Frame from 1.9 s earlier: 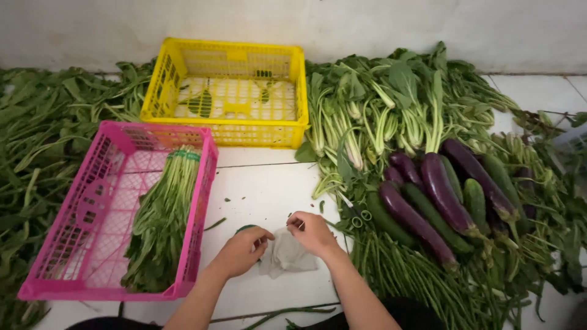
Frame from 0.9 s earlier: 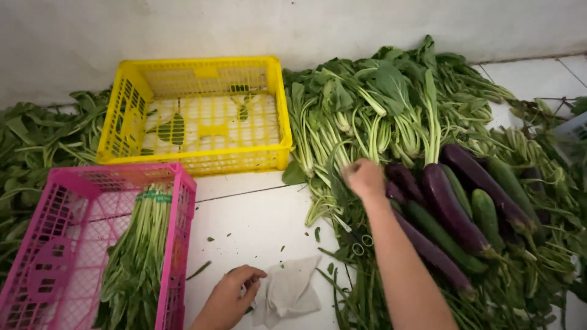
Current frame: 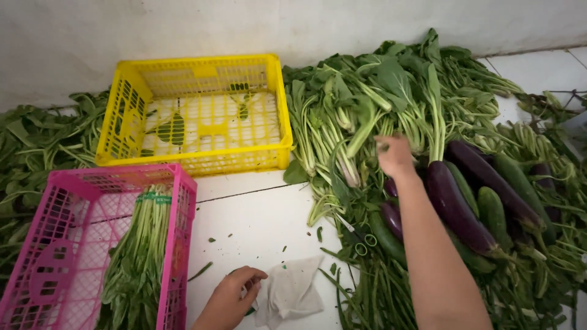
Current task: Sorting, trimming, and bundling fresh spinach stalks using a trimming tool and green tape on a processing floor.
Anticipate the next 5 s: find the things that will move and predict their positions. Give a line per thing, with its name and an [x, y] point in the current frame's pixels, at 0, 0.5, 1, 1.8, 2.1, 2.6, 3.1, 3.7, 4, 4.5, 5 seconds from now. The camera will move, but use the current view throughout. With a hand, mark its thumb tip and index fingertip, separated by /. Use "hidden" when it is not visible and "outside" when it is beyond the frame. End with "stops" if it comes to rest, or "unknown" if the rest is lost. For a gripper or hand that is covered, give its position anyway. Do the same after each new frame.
slender bent spinach stalk: [371, 93] [371, 93] [371, 93] [354, 78] [428, 64] [346, 279] [328, 295] [305, 284] [257, 316] outside outside
thick many-stemmed spinach plant: hidden [404, 100] [410, 117] stops
left hand: [256, 288]/[263, 280] [255, 287]/[263, 280] [255, 286]/[263, 280] [255, 285]/[263, 279] [249, 288]/[259, 280] [244, 283]/[259, 280] [222, 278]/[251, 276] [165, 290]/[234, 265] [219, 285]/[253, 260] [226, 297]/[248, 260] [216, 282]/[244, 257]
right hand: [380, 152]/[372, 140] [414, 107]/[415, 95] [391, 156]/[396, 158] [378, 92]/[379, 84] [524, 13]/[505, 9] [384, 222]/[370, 207] [341, 261]/[329, 253] [311, 270]/[309, 244] outside outside/[230, 328] [250, 306]/[242, 300]

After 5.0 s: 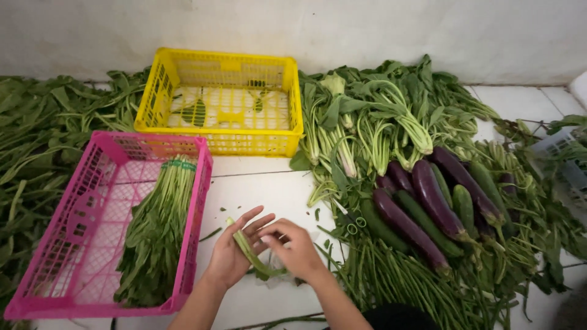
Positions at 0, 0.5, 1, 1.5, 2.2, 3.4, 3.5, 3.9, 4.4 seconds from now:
slender bent spinach stalk: [257, 263] [266, 264] [274, 257] [275, 261] [275, 262] [247, 244] [246, 245] [244, 238] [242, 237]
thick many-stemmed spinach plant: [405, 121] [405, 121] [405, 121] [405, 121] [405, 121] [405, 114] [406, 112] [380, 113] [385, 122]
left hand: [240, 221]/[262, 209] [258, 224]/[267, 208] [264, 219]/[273, 209] [264, 223]/[273, 212] [261, 222]/[272, 211] [256, 230]/[269, 218] [255, 230]/[269, 218] [254, 231]/[269, 221] [255, 236]/[268, 225]
right hand: [266, 242]/[260, 237] [356, 158]/[353, 146] [399, 143]/[421, 121] [364, 155]/[366, 152] [340, 159]/[354, 142] [415, 132]/[429, 131] [408, 132]/[412, 131] [380, 136]/[379, 134] [400, 146]/[414, 131]

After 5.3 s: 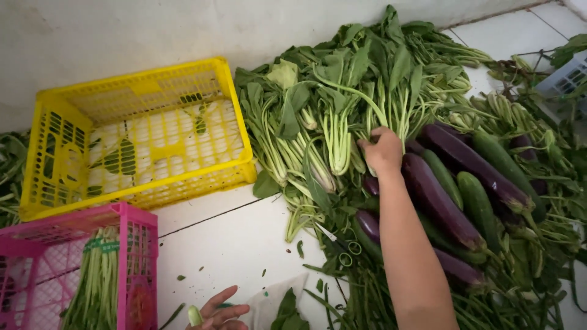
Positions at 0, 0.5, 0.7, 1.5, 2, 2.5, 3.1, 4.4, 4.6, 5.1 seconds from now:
slender bent spinach stalk: [195, 317] [196, 318] [196, 316] [196, 316] outside outside outside outside outside outside
long leafy spinach stalk: hidden hidden hidden [361, 144] [365, 123] [403, 76] [390, 112] [395, 215] [357, 272] [275, 328]
left hand: [214, 319]/[232, 292] [214, 320]/[233, 293] [214, 318]/[233, 291] [214, 313]/[232, 290] [206, 315]/[227, 287] [205, 318]/[225, 288] [205, 317]/[226, 286] outside/[194, 302] outside/[182, 308] outside
right hand: [361, 144]/[374, 137] [326, 143]/[335, 130] [357, 142]/[349, 116] [365, 172]/[366, 141] [382, 137]/[373, 125] [451, 6]/outside [440, 24]/[415, 24] [434, 146]/[418, 113] [372, 249]/[360, 230] outside/[270, 305]

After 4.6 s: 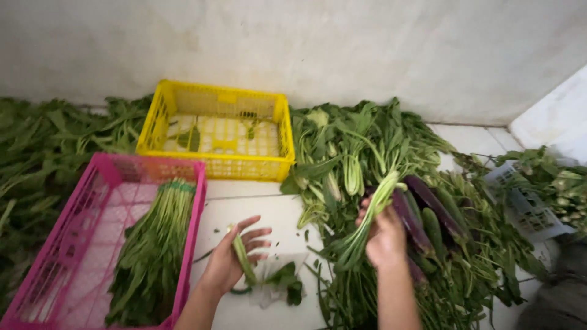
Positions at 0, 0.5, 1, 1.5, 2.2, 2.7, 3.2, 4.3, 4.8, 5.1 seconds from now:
thin translucent plastic bag: [273, 280] [273, 280] [273, 280] [273, 280] [273, 280] [294, 315] [307, 279] stops
slender bent spinach stalk: [252, 275] [257, 282] [247, 266] [233, 272] [204, 253] [218, 261] [243, 253] [246, 242] [248, 240] [247, 245]
thick many-stemmed spinach plant: [352, 163] [352, 163] [352, 163] [352, 163] [352, 163] [352, 163] [352, 163] [352, 163] [360, 157] [369, 144]
long leafy spinach stalk: [367, 220] [312, 242] [251, 260] [238, 269] [209, 247] [220, 259] [248, 253] [251, 241] stops
left hand: [235, 227]/[257, 218] [232, 229]/[257, 221] [241, 237]/[252, 236] [191, 222]/[215, 213] [146, 226]/[177, 208] [178, 218]/[209, 210] [221, 217]/[248, 217] [229, 220]/[254, 220] stops
right hand: [380, 206]/[374, 197] [321, 242]/[311, 230] [256, 268]/[252, 248] [255, 281]/[240, 273] [283, 254]/[274, 249] [293, 292]/[289, 292] [373, 192]/[367, 185] unknown

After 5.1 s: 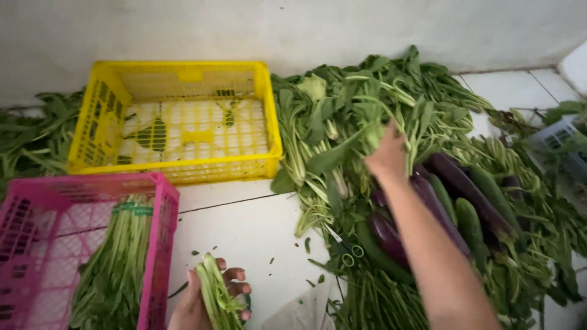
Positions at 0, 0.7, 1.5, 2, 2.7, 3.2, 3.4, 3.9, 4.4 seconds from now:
thick many-stemmed spinach plant: [371, 124] [428, 124] stops
right hand: [370, 164]/[393, 120] [401, 150]/[402, 147] [391, 149]/[396, 154] [397, 149]/[411, 140] [355, 156]/[364, 152] [392, 153]/[394, 142] [390, 156]/[387, 155] [369, 161]/[375, 149] [342, 169]/[344, 170]

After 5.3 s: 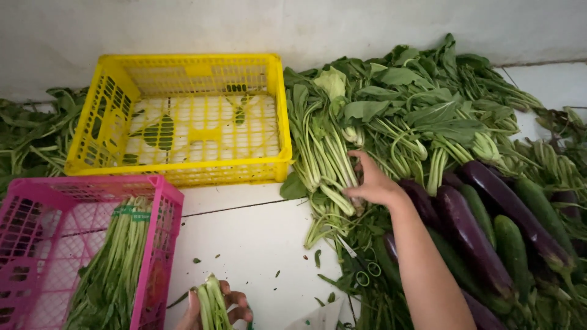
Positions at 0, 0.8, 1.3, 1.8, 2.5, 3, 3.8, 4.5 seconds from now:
slender bent spinach stalk: [208, 308] [208, 308] [206, 302] [208, 305] [212, 315] outside outside outside
long leafy spinach stalk: [217, 305] [216, 305] [215, 300] [216, 302] [221, 311] outside outside outside
pink-based spinach plant: [341, 165] [352, 142] [315, 167] stops
small leafy spinach stalk: hidden [356, 119] [356, 119] [349, 127] [382, 19] [385, 146] outside outside
left hand: [194, 290]/[230, 291] [192, 291]/[228, 291] [193, 287]/[227, 288] [192, 287]/[228, 288] [195, 289]/[229, 288] [194, 297]/[232, 291] outside outside
right hand: [347, 195]/[350, 154] [374, 160]/[361, 136] [362, 167]/[355, 160] [353, 148]/[355, 135] [444, 30]/[435, 38] [423, 140]/[416, 139] outside outside

